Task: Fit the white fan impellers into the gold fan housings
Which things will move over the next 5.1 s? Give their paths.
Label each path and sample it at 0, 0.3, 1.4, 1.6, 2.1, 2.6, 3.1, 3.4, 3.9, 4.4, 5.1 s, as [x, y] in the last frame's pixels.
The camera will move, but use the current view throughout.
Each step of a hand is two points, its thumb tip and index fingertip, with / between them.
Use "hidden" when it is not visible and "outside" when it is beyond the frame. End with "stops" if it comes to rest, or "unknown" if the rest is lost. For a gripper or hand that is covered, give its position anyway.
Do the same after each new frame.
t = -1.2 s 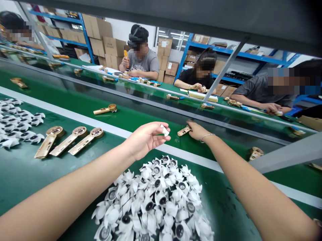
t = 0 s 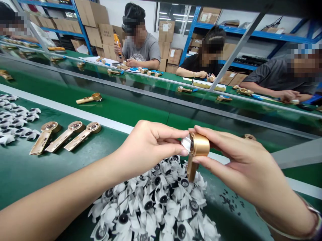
gold fan housing: [197, 151] [193, 153] [119, 113] stops
gold fan housing: [250, 137] [250, 137] [250, 137] [250, 137] [250, 137] [250, 137] [250, 137] [250, 137] [250, 137] [192, 134] [192, 155]
white fan impeller: hidden hidden [157, 136] [164, 134] [182, 149] [184, 151] [201, 174] [201, 171] [182, 135] [177, 128] [186, 140]
left hand: [192, 152]/[195, 137] [185, 149]/[179, 117] [168, 140]/[164, 137] [169, 130]/[166, 132] [188, 152]/[185, 143] [191, 153]/[190, 149] [213, 201]/[205, 166] [215, 194]/[206, 166] [188, 138]/[184, 128] [185, 136]/[177, 123] [188, 154]/[192, 136]
right hand: [195, 159]/[190, 131] [193, 149]/[189, 124] [233, 195]/[229, 196] [234, 191]/[228, 191] [234, 191]/[227, 190] [231, 186]/[227, 186] [213, 170]/[210, 177] [209, 169]/[206, 173] [192, 125]/[189, 114] [190, 141]/[194, 122] [188, 157]/[187, 133]

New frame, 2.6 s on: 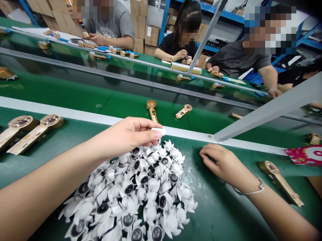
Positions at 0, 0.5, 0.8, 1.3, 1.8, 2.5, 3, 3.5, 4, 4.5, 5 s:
gold fan housing: [184, 111] [184, 111] [184, 111] [184, 111] [166, 114] [161, 132] [163, 133] [157, 133] [170, 117] stops
white fan impeller: [159, 132] [173, 149] [173, 147] [154, 115] [146, 107] [155, 118] [155, 125] [161, 112] hidden hidden hidden
white fan impeller: hidden hidden hidden hidden hidden hidden hidden hidden [134, 151] [141, 136] [160, 137]
left hand: [165, 132]/[166, 129] [182, 171]/[177, 141] [184, 164]/[177, 141] [160, 117]/[157, 108] [153, 113]/[146, 101] [158, 132]/[160, 111] [162, 140]/[162, 119] [161, 121]/[166, 106] [135, 160]/[140, 151] [143, 142]/[144, 133] [161, 142]/[161, 138]
right hand: [203, 155]/[200, 156] [184, 144]/[181, 150] [181, 144]/[178, 148] [170, 108]/[167, 97] [164, 120]/[167, 101] [159, 135]/[158, 111] [162, 139]/[160, 111] [161, 114]/[168, 99] [186, 118]/[189, 115] [189, 170]/[187, 174] [180, 137]/[179, 143]

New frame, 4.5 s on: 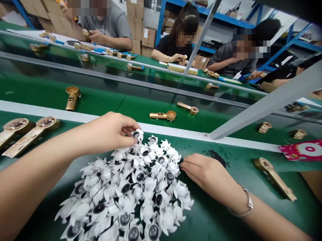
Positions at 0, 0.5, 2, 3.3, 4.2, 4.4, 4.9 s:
gold fan housing: [188, 108] [188, 108] [164, 103] [151, 124] [167, 117] stops
white fan impeller: [137, 135] [155, 136] [140, 108] [150, 123] hidden hidden hidden
white fan impeller: hidden hidden hidden hidden hidden [141, 130] [151, 124]
left hand: [138, 141]/[140, 132] [155, 141]/[156, 137] [142, 111]/[144, 99] [155, 128]/[153, 97] unknown
right hand: [185, 168]/[183, 172] [174, 135]/[173, 141] [168, 110]/[166, 99] [160, 137]/[142, 112] [198, 155]/[195, 157] [195, 153]/[196, 158] [184, 132]/[184, 137]

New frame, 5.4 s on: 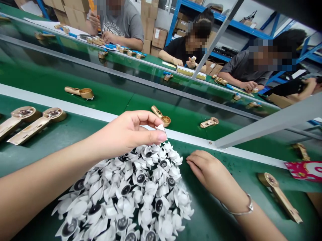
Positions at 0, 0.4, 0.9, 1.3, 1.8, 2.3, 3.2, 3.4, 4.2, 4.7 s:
gold fan housing: [209, 123] [209, 123] [209, 123] [209, 123] [185, 113] [175, 138] [177, 122] [176, 118] stops
white fan impeller: [161, 130] [163, 134] [168, 141] [164, 131] [155, 118] [166, 127] hidden hidden hidden hidden
white fan impeller: hidden hidden hidden hidden hidden hidden [127, 148] [128, 147] [148, 137] [158, 130]
left hand: [169, 134]/[164, 128] [173, 146]/[166, 134] [174, 155]/[171, 139] [171, 137]/[169, 128] [155, 116]/[158, 108] [170, 140]/[171, 117] [130, 153]/[128, 144] [129, 156]/[123, 148] [154, 129]/[156, 131] [160, 135]/[165, 125]
right hand: [192, 162]/[187, 162] [188, 157]/[187, 163] [178, 144]/[174, 145] [185, 137]/[175, 128] [188, 119]/[188, 110] [177, 147]/[177, 116] [183, 111]/[186, 120] [188, 127]/[191, 126] [200, 162]/[200, 165] [208, 162]/[204, 160]

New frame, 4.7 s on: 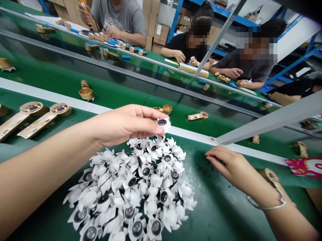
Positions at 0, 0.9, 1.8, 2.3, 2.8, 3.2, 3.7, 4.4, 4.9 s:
gold fan housing: [198, 116] [198, 116] [179, 107] [176, 123] [171, 129] [173, 134] [173, 127] [184, 114] [184, 114]
white fan impeller: [163, 125] [174, 141] [164, 116] [164, 114] [163, 121] [165, 120] [162, 122] hidden hidden
white fan impeller: hidden hidden hidden hidden hidden hidden hidden [134, 140] [140, 139]
left hand: [166, 129]/[169, 120] [183, 160]/[180, 141] [166, 119]/[171, 106] [166, 123]/[168, 109] [164, 121]/[173, 118] [165, 120]/[176, 119] [167, 129]/[171, 115] [128, 143]/[136, 139] unknown
right hand: [210, 157]/[206, 156] [181, 138]/[179, 142] [177, 111]/[176, 102] [175, 134]/[178, 108] [172, 134]/[172, 109] [174, 129]/[171, 110] [172, 138]/[167, 110] [194, 120]/[194, 120] [214, 163]/[208, 161]

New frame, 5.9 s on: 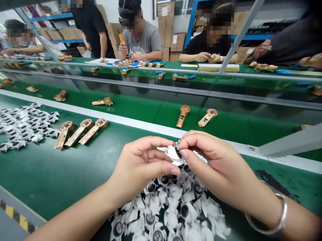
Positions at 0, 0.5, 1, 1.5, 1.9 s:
gold fan housing: [207, 118] [207, 118] [207, 118] [180, 115] [183, 125]
white fan impeller: [174, 154] [172, 156] [166, 152] [159, 144] [143, 141]
left hand: [179, 174]/[174, 147] [179, 171]/[174, 147] [176, 167]/[171, 148] [159, 152]/[161, 132] [148, 157]/[141, 132]
right hand: [184, 151]/[181, 157] [183, 153]/[179, 159] [188, 171]/[166, 162] [185, 112]/[178, 105] [185, 135]/[189, 112]

